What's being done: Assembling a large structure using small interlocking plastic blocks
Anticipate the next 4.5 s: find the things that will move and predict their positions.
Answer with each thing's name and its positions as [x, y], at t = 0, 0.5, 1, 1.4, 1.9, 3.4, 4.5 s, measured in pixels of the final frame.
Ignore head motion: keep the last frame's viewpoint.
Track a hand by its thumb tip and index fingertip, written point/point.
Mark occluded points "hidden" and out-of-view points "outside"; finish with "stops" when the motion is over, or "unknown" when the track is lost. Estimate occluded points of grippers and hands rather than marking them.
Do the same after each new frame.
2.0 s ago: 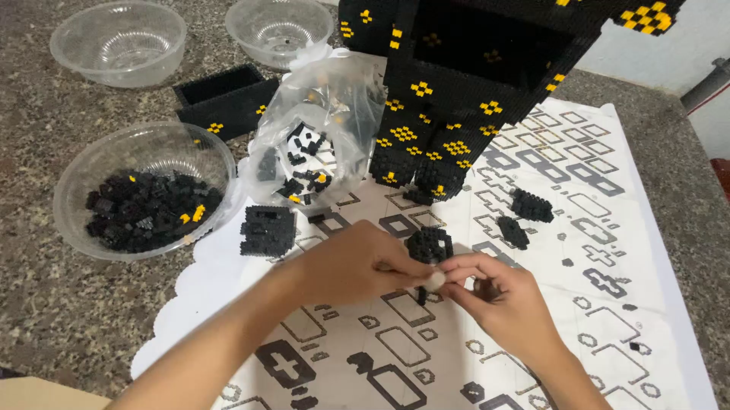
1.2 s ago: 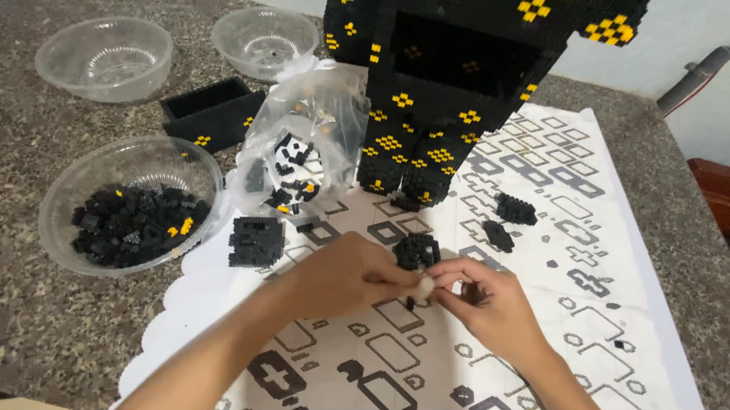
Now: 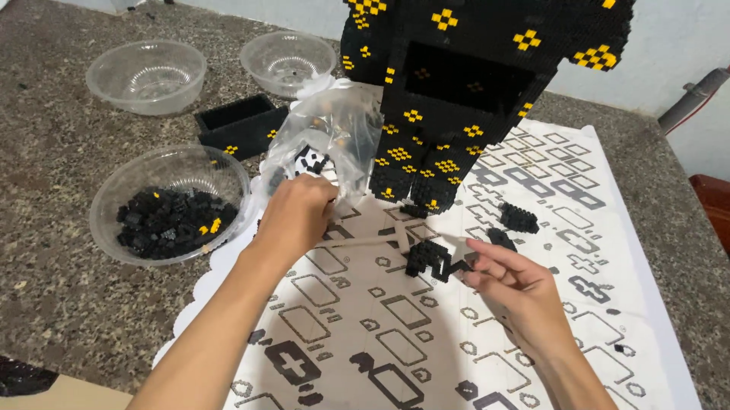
small black block frame assembly: [461, 266] [465, 264] [458, 263] [442, 249] [446, 250] [438, 256] [434, 266]
left hand: [310, 213]/[314, 221] [336, 188]/[345, 181] [390, 205]/[397, 213] [423, 250]/[431, 242] [432, 257]/[439, 244] [434, 264]/[427, 259] [429, 274]/[400, 256]
right hand: [470, 283]/[469, 245] [482, 281]/[477, 239] [471, 276]/[463, 238] [452, 273]/[456, 241] [450, 270]/[449, 243] [450, 270]/[447, 259] [447, 276]/[446, 266]

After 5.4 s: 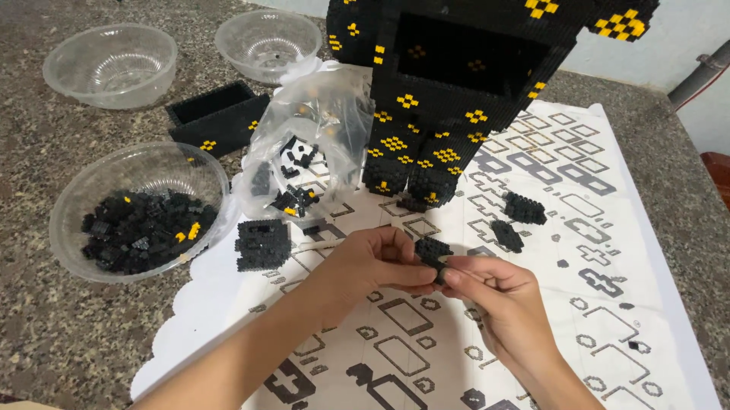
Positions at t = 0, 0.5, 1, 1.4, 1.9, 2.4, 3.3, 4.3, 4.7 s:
small beige plastic mallet: [325, 244] [325, 244] [325, 244] [325, 244] [325, 244] [325, 244] [386, 235] [417, 290] [405, 292]
small black block frame assembly: [438, 269] [439, 269] [440, 271] [440, 270] [440, 270] [433, 267] [412, 300] stops
left hand: [432, 277]/[404, 262] [432, 276]/[403, 262] [432, 281]/[405, 263] [432, 281]/[404, 264] [433, 281]/[403, 262] [430, 280]/[412, 264] [367, 236]/[371, 235] [397, 289]/[395, 294] [392, 295]/[381, 301]
right hand: [450, 277]/[448, 264] [452, 276]/[451, 265] [454, 276]/[450, 263] [455, 277]/[455, 259] [455, 277]/[455, 258] [449, 280]/[448, 261] [423, 306]/[414, 287] [437, 307]/[435, 295] [433, 307]/[434, 295]

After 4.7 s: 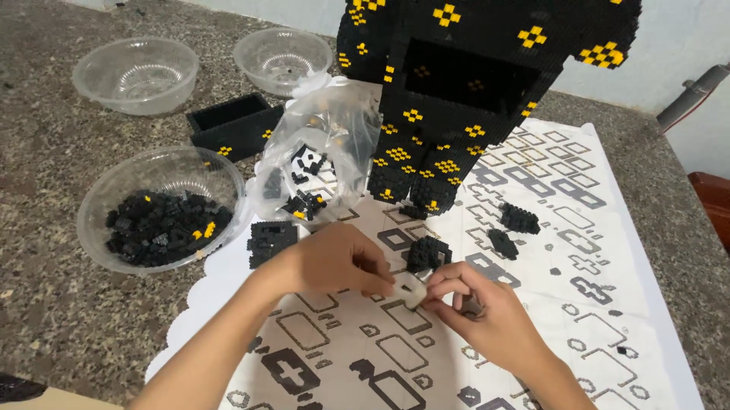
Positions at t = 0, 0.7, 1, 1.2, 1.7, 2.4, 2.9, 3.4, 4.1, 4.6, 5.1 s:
small beige plastic mallet: [406, 288] [418, 263] [414, 263] [418, 266] [424, 276] [413, 276] [390, 211] [397, 225] stops
small black block frame assembly: [415, 303] [414, 294] [413, 292] [416, 291] [415, 291] [413, 290] [420, 289] [431, 284] [446, 264] [448, 261] [445, 266]
left hand: [394, 291]/[383, 297] [401, 261]/[396, 268] [397, 262]/[393, 268] [401, 265]/[399, 271] [409, 272]/[404, 284] [398, 274]/[395, 276] [356, 224]/[378, 212] [329, 187]/[346, 167] [332, 207]/[338, 206] [317, 233]/[327, 238] [372, 226]/[383, 232]
right hand: [432, 306]/[432, 295] [429, 301]/[427, 287] [425, 300]/[422, 284] [428, 298]/[428, 285] [431, 298]/[428, 261] [426, 298]/[425, 276] [425, 299]/[424, 274] [436, 295]/[422, 274] [452, 273]/[449, 257] stops

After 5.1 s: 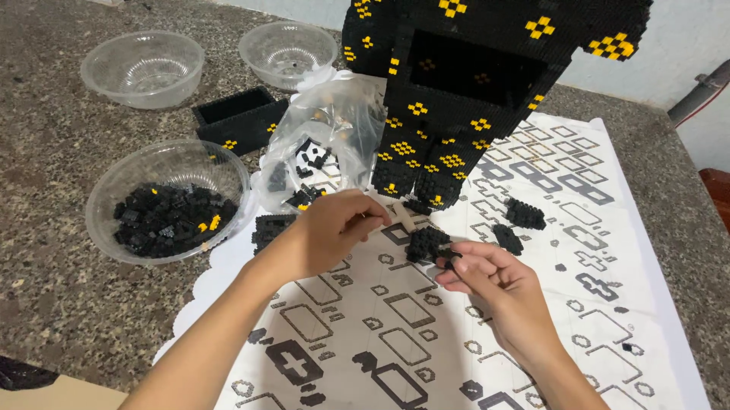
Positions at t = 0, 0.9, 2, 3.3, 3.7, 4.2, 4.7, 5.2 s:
small black block frame assembly: [448, 261] [443, 256] [443, 259] [443, 261] [443, 264] [442, 269] [444, 272] [422, 283]
left hand: [374, 220]/[386, 226] [423, 257]/[427, 245] [432, 261]/[436, 252] [432, 264]/[435, 253] [427, 277]/[436, 263] [428, 273]/[433, 267] [426, 278]/[434, 272] [383, 231]/[386, 222]
right hand: [460, 265]/[452, 247] [450, 279]/[451, 249] [448, 281]/[449, 252] [443, 283]/[445, 251] [443, 280]/[444, 252] [440, 281]/[439, 251] [442, 283]/[443, 247] [432, 295]/[421, 273]

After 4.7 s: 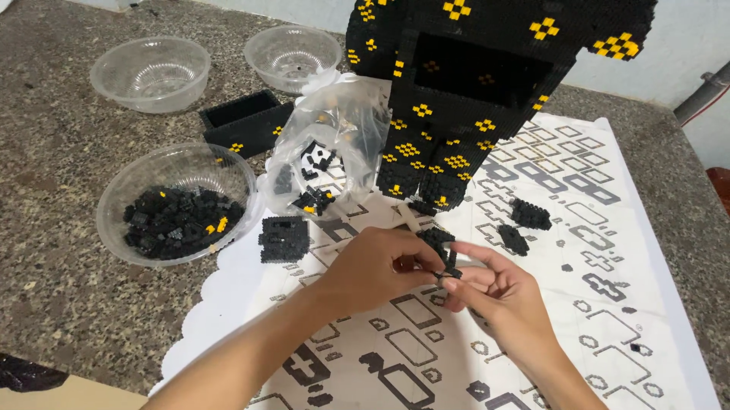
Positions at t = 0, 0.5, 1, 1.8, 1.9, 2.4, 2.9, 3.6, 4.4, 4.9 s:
small beige plastic mallet: [406, 220] [399, 221] [412, 229] [443, 263] [441, 259] [428, 271] [431, 266] [430, 268] [394, 206] [400, 218]
small black block frame assembly: [449, 271] [427, 283] [426, 283] [426, 283] [425, 282] [431, 289] [435, 289] [433, 286] [436, 279] [424, 280]
left hand: [432, 277]/[440, 271] [388, 231]/[391, 222] [394, 231]/[405, 234] [420, 264]/[436, 261] [420, 258]/[432, 256] [412, 267]/[419, 270] [410, 263]/[421, 264] [415, 266]/[421, 269] [357, 221]/[383, 201] [418, 271]/[426, 250]
right hand: [447, 282]/[448, 247] [438, 295]/[426, 273] [443, 288]/[435, 275] [442, 290]/[437, 270] [443, 288]/[438, 276] [447, 288]/[441, 269] [447, 287]/[439, 260] [438, 301]/[436, 259] [437, 296]/[434, 268] [431, 297]/[429, 263]

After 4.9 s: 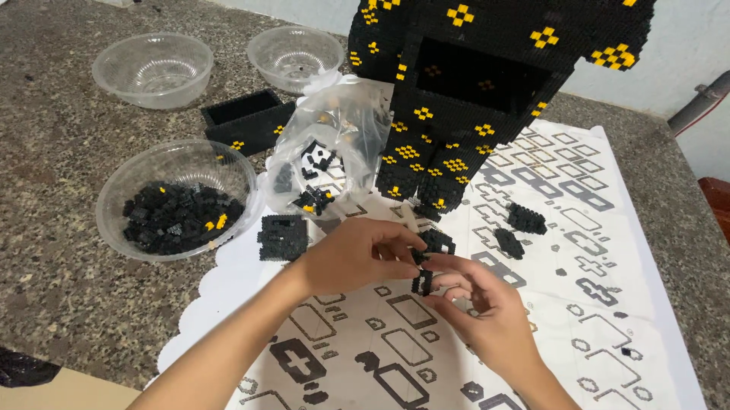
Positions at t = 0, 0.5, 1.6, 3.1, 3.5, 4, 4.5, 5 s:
small black block frame assembly: [422, 281] [422, 279] [426, 294] [434, 284] [434, 281] [436, 279] [438, 276] [443, 269]
left hand: [416, 272]/[424, 251] [419, 270]/[427, 255] [423, 284]/[429, 264] [309, 186]/[334, 165] [318, 188]/[331, 188] [314, 186]/[309, 203] [367, 181]/[371, 172] [414, 240]/[420, 236]
right hand: [428, 298]/[427, 264] [429, 300]/[428, 265] [435, 293]/[430, 277] [442, 283]/[434, 269] [443, 284]/[434, 259] [445, 282]/[436, 273] [445, 283]/[438, 254] [451, 281]/[453, 257]

